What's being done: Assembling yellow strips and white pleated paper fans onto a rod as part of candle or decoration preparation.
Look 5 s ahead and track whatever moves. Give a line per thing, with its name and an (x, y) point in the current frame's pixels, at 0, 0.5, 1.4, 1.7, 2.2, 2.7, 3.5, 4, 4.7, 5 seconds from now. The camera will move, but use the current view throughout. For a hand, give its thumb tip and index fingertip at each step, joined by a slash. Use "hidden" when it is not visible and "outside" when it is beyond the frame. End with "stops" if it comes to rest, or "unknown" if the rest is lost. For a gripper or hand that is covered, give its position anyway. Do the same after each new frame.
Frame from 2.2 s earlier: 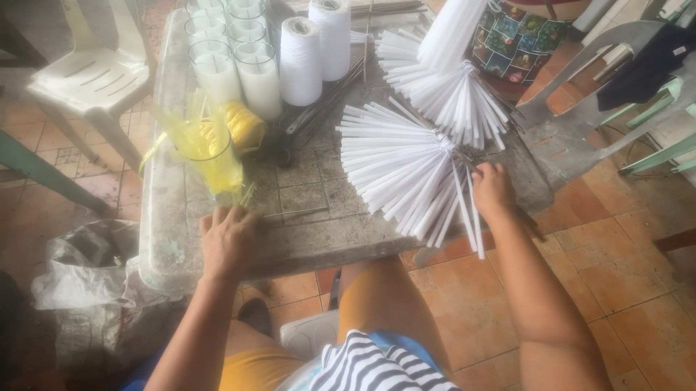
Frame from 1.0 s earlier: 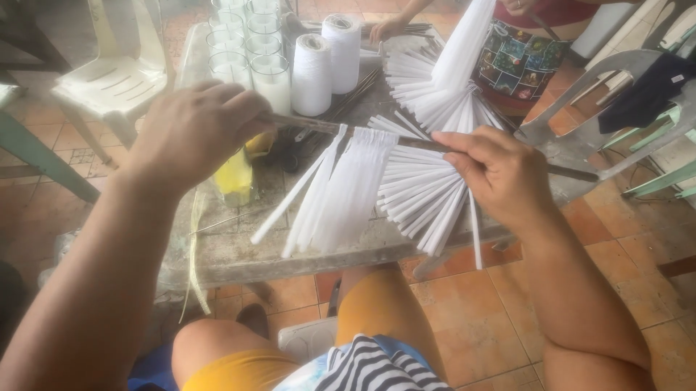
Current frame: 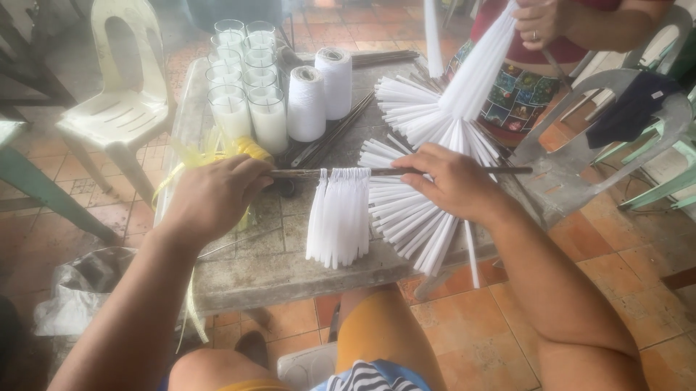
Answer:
dark wooden rod: (391, 172) (438, 182) (412, 181) (425, 173) (416, 172) (407, 180) (399, 176) (418, 122) (352, 126) hidden
bunch of thin white candles: (339, 218) (335, 230) (334, 225) (342, 219) (331, 229) (329, 237) (275, 243) (242, 231) (252, 248) (260, 243)
long metal needle: (223, 247) hidden hidden (255, 219) (261, 200) (267, 203) (272, 167) (251, 166) (273, 184) (286, 181)
yellow plastic strip: (193, 310) (200, 314) (207, 317) (230, 297) (226, 260) (226, 264) (268, 240) (245, 231) (251, 251) (259, 241)
left hand: (267, 179)/(267, 172) (335, 181)/(336, 179) (212, 248)/(213, 253) (210, 233)/(215, 231) (204, 214)/(204, 215) (219, 212)/(219, 212) (225, 202)/(227, 203) (213, 196)/(214, 200) (224, 210)/(226, 215) (240, 202)/(242, 203)
right hand: (403, 175)/(397, 166) (346, 185)/(348, 176) (414, 186)/(413, 179) (423, 177)/(424, 169) (421, 174)/(418, 170) (414, 180)/(411, 174) (407, 181)/(400, 170) (391, 170)/(388, 154) (345, 146)/(352, 132) (351, 129)/(333, 118)

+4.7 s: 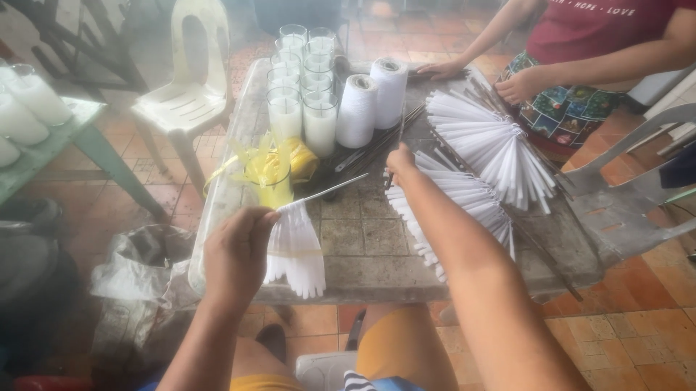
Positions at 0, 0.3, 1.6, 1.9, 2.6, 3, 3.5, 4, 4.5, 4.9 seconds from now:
bunch of thin white candles: (295, 250) (303, 246) (350, 232) (355, 236) (352, 231) (353, 238) (355, 237) (356, 236) (357, 234) (364, 224)
long metal needle: (324, 191) (337, 194) (411, 223) (446, 252) (449, 320) (263, 263) (294, 284) stops
yellow plastic strip: (294, 254) (304, 245) (355, 189) (369, 184) (403, 197) (410, 200) (408, 198) (403, 201) (404, 196) (394, 151)
left hand: (273, 210)/(274, 215) (289, 204)/(290, 205) (444, 241)/(452, 244) (496, 278)/(501, 285) outside/(533, 373) (297, 252)/(299, 254) (348, 180)/(346, 177) (342, 180)/(339, 170) (349, 175)/(349, 167) (358, 143)/(363, 135)
right hand: (391, 156)/(399, 142) (405, 142)/(386, 128) (351, 180)/(340, 174) (348, 174)/(357, 135) (349, 169)/(340, 154) (357, 178)/(343, 159) (354, 180)/(340, 161) (347, 171)/(343, 172) (356, 163)/(344, 164) (383, 120)/(359, 122)

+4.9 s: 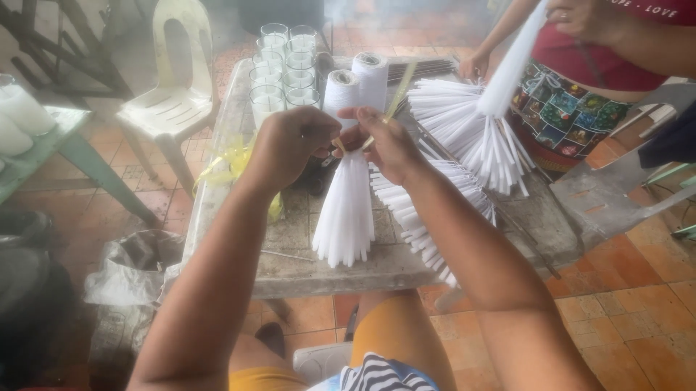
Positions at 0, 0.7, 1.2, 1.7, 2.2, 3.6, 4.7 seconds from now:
bunch of thin white candles: (345, 211) (344, 213) (345, 214) (341, 215) (342, 211) (332, 220) (332, 224)
yellow plastic strip: (370, 139) (346, 137) (341, 136) (339, 149) (356, 106) (370, 127) (351, 153)
left hand: (334, 132)/(339, 125) (343, 108)/(340, 58) (342, 108)/(351, 98) (338, 100)/(348, 100) (353, 136)/(329, 103) (368, 130)/(371, 126) (348, 164)/(346, 152)
right hand: (358, 110)/(336, 114) (329, 123)/(314, 132) (328, 132)/(317, 143) (327, 128)/(331, 136) (341, 112)/(348, 131) (381, 112)/(373, 119) (352, 156)/(349, 158)

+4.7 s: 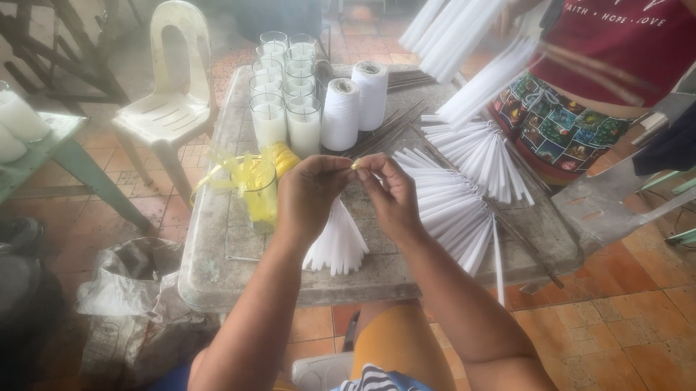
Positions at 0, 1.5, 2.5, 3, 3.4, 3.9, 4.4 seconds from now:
bunch of thin white candles: (337, 237) (330, 246) (339, 247) (370, 183) (387, 148) (402, 117) (395, 129)
yellow plastic strip: (356, 165) (344, 174) (352, 162) hidden hidden hidden (377, 162)
left hand: (353, 176)/(350, 164) (342, 180)/(341, 178) (357, 175)/(359, 171) (248, 222)/(252, 204) (182, 333)/(188, 313) (199, 375)/(207, 356) (213, 355)/(219, 348)
right hand: (357, 168)/(353, 170) (351, 169)/(350, 171) (360, 148)/(359, 154) unknown

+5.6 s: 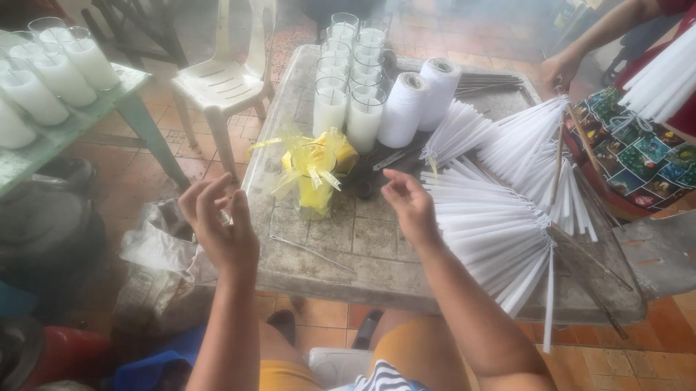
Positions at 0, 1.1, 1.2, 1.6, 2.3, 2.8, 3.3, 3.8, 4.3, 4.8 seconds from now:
yellow plastic strip: hidden (329, 240) (325, 279) (312, 323) (214, 376) hidden hidden hidden hidden hidden
left hand: (236, 189)/(226, 174) (442, 314)/(424, 230) (421, 300)/(417, 246) (312, 232)/(315, 231) (282, 352)/(287, 352) (325, 375)/(329, 373) (330, 387)/(334, 380) outside/(334, 382) (334, 386)/(338, 380) (326, 369)/(330, 366)
right hand: (378, 194)/(383, 176) (408, 273)/(410, 267) (412, 266)/(416, 261) (371, 263)/(369, 250) (332, 382)/(327, 370) (328, 377)/(326, 369) outside/(323, 384) outside/(322, 382) outside/(326, 385) (333, 384)/(329, 375)

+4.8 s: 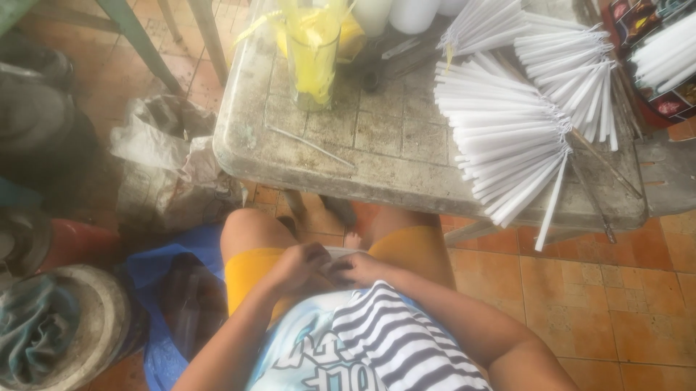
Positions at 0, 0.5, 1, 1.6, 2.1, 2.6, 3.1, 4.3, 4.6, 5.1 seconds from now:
long metal needle: (312, 146) (312, 146) (312, 146) (305, 139) (316, 129) (360, 157) (369, 157) (362, 147) (362, 144) hidden
yellow plastic strip: hidden hidden (316, 159) (291, 163) (284, 234) (304, 219) (322, 230) (341, 197) (338, 219) (337, 219)
left hand: (325, 258)/(328, 256) (330, 215)/(326, 213) (303, 162)/(306, 164) (279, 165)/(282, 162) (295, 154)/(297, 154) (305, 150)/(305, 151) (336, 160)/(339, 159) (355, 142)/(352, 140) (359, 146)/(356, 142) (351, 131)/(352, 127)
right hand: (330, 272)/(327, 266) (333, 209)/(331, 208) (315, 158)/(317, 162) (308, 143)/(311, 141) (322, 139)/(317, 134) (359, 148)/(341, 139) (345, 154)/(339, 157) (361, 162)/(345, 139) (362, 164)/(347, 142) (369, 143)/(350, 131)

